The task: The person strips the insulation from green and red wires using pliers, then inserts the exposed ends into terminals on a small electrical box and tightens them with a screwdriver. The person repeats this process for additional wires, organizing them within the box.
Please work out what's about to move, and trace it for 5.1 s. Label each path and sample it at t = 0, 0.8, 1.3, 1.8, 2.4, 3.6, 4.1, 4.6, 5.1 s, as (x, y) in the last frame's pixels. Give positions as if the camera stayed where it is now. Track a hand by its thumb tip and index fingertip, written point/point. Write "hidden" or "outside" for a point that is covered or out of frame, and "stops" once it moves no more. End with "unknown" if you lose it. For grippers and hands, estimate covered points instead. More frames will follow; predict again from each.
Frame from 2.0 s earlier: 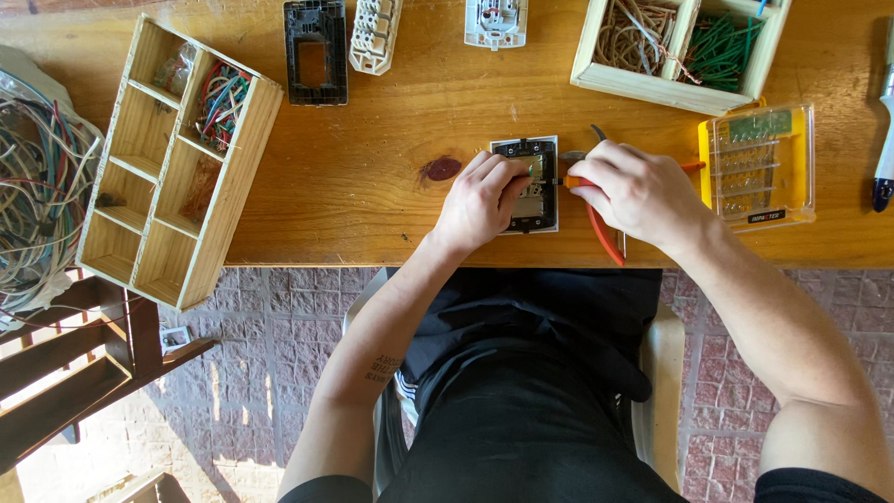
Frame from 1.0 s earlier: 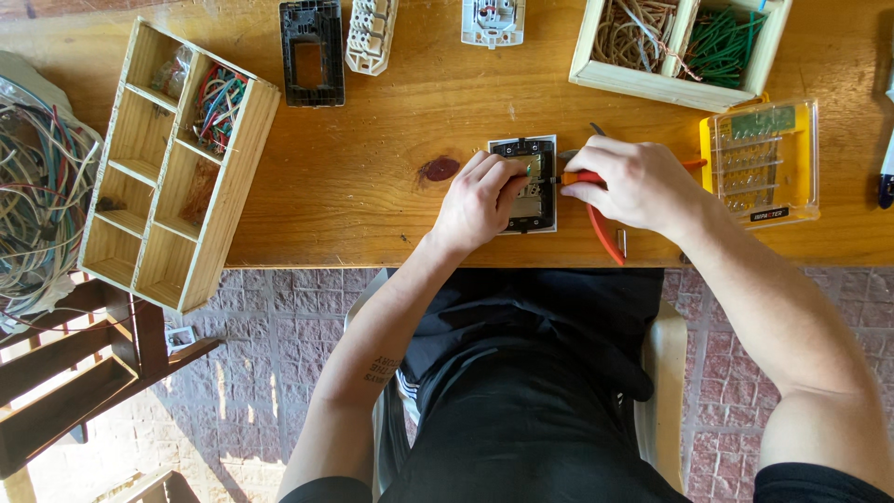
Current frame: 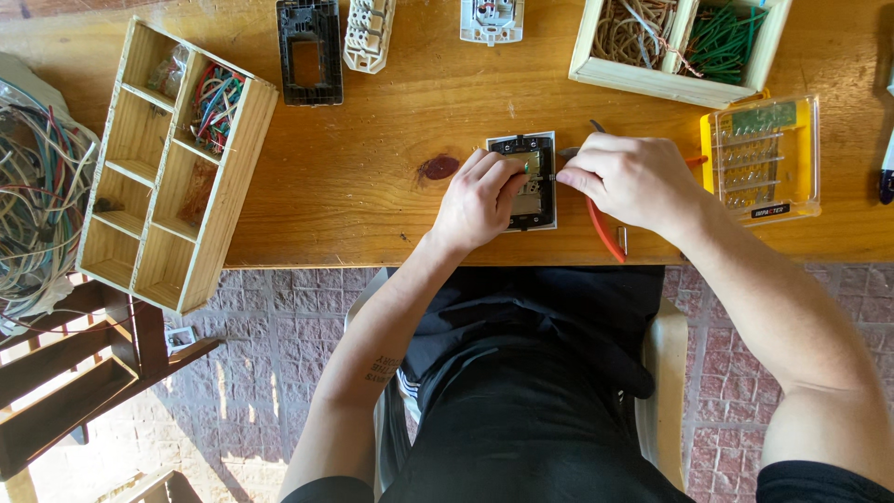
red-handled screwdriver with orange collar: (587, 176) (589, 174) (586, 184) (582, 203) (582, 194) (586, 170) (589, 174) (590, 175) (591, 167)
left hand: (522, 174)/(524, 170) (524, 195)/(527, 168) (518, 197)/(523, 174) (520, 200)/(527, 176) (519, 196)/(522, 173) (518, 190)/(519, 166) stops
right hand: (560, 176)/(572, 173) (577, 184)/(579, 167) (573, 189)/(576, 178) (585, 210)/(575, 198) (592, 198)/(588, 182) (624, 170)/(613, 156) (622, 157)/(620, 196) (625, 148)/(619, 202) (620, 183)/(618, 151)

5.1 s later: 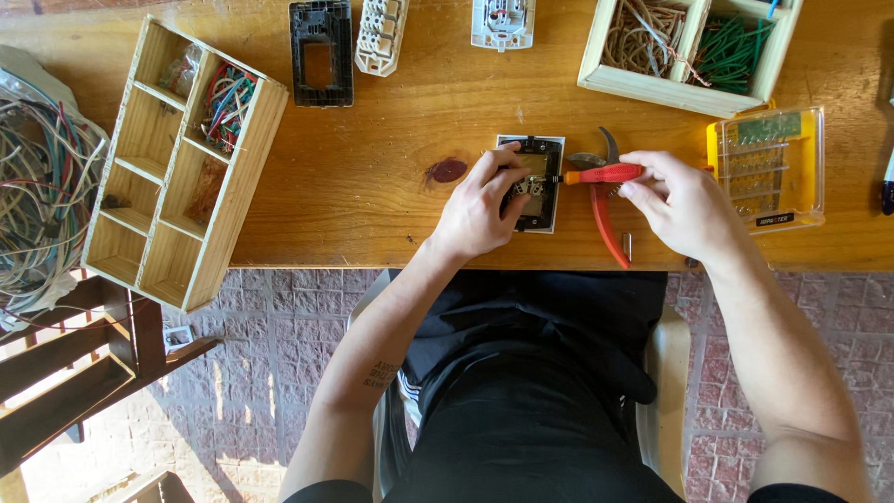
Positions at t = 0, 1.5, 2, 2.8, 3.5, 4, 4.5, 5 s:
right hand: (626, 191)/(624, 160) (618, 165)/(621, 190) (620, 184)/(614, 167) (615, 157)/(623, 197) (620, 153)/(628, 199) (619, 153)/(632, 199) (616, 156)/(632, 197) (629, 151)/(638, 194)

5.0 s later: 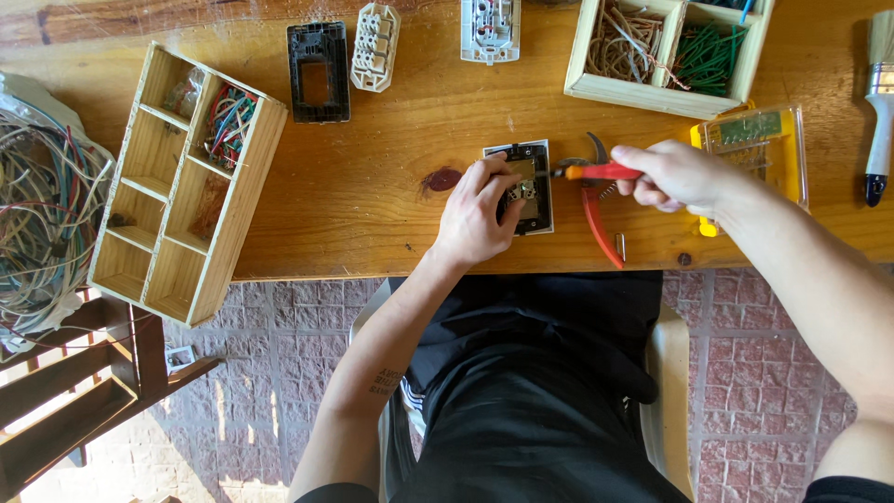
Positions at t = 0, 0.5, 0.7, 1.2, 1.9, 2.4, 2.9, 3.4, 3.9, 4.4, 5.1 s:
red-handled screwdriver with orange collar: (596, 172) (609, 177) (603, 161) (598, 138) (591, 123) stops
short red wire: hidden hidden hidden hidden hidden outside (663, 41) (589, 218) (573, 244) (569, 255) (568, 274)
left hand: (521, 200)/(517, 180) (518, 189)/(519, 166) (517, 190)/(518, 165) (510, 191)/(512, 163) (512, 185)/(514, 161) (513, 184)/(516, 161) (479, 188)/(473, 154) (583, 220)/(590, 203) (561, 246)/(559, 245) (551, 257)/(549, 258) (554, 279)/(560, 271)
right hand: (616, 154)/(627, 195) (633, 186)/(627, 187) (626, 169)/(629, 147) (644, 118)/(648, 114) outside outside (668, 38)/(662, 36) (599, 220)/(591, 222) (590, 249)/(595, 242) (585, 244)/(601, 255) (571, 272)/(576, 270)

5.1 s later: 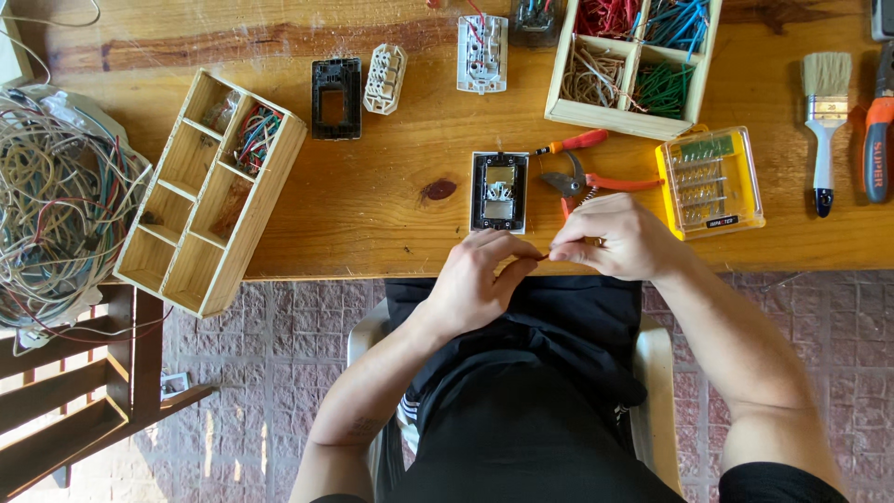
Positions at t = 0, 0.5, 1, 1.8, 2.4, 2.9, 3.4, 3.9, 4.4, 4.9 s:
orange-handled cutting pliers: (584, 197) (584, 197) (584, 197) (584, 197) (584, 197) (584, 197) (584, 197) (584, 197) (597, 200) (574, 266)
short red wire: (545, 256) (531, 253) (535, 235) (556, 227) (545, 228) (549, 227) (564, 225) (539, 241) (529, 222) (532, 208)
left hand: (533, 261)/(538, 254) (516, 257)/(519, 262) (523, 233)/(515, 235) (538, 230)/(529, 233) (528, 227)/(524, 232) (516, 230)/(509, 237) (430, 265)/(414, 295) (529, 251)/(526, 250) (520, 230)/(523, 227) (524, 216)/(524, 214)
right hand: (547, 253)/(553, 252) (539, 249)/(541, 247) (546, 232)/(556, 228) (570, 210)/(595, 248) (560, 227)/(565, 220) (570, 209)/(593, 235) (575, 203)/(595, 235) (545, 244)/(553, 240) (586, 231)/(622, 185) (591, 295)/(559, 262)

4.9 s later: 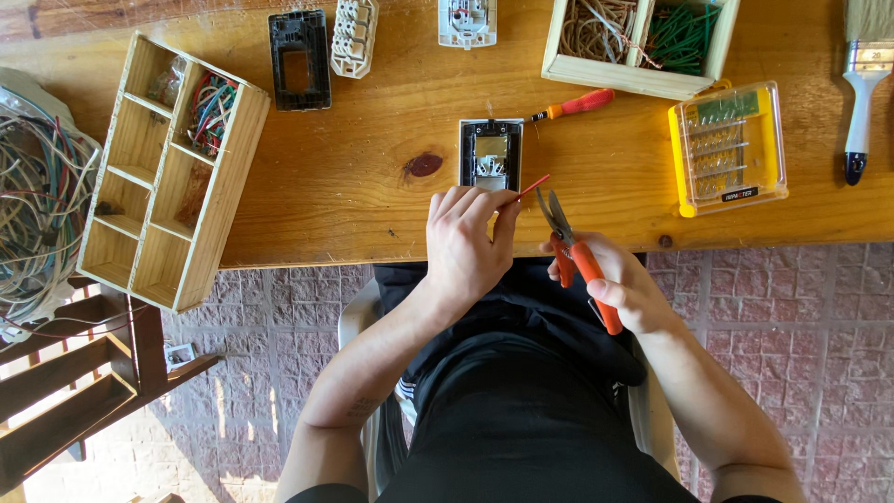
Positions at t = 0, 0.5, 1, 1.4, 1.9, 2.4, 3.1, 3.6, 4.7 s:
orange-handled cutting pliers: (573, 253) (569, 244) (563, 250) (557, 256) (555, 257) (558, 261) (555, 255) (558, 272) (592, 164)
short red wire: (525, 191) (529, 198) (533, 192) (530, 200) (528, 199) (532, 199) (530, 195) (477, 127) (543, 211)
left hand: (516, 201)/(517, 199) (529, 205)/(527, 201) (529, 189)/(525, 192) (527, 212)/(529, 217) (520, 195)/(518, 189) (518, 197)/(522, 203) (515, 191)/(514, 201) (487, 146)/(490, 167) (529, 202)/(523, 215)
right hand: (591, 288)/(556, 248) (570, 275)/(551, 242) (561, 282)/(555, 241) (551, 292)/(554, 240) (546, 291)/(551, 244) (552, 293)/(552, 247) (546, 287)/(554, 243) (553, 305)/(556, 254) (544, 206)/(553, 237)

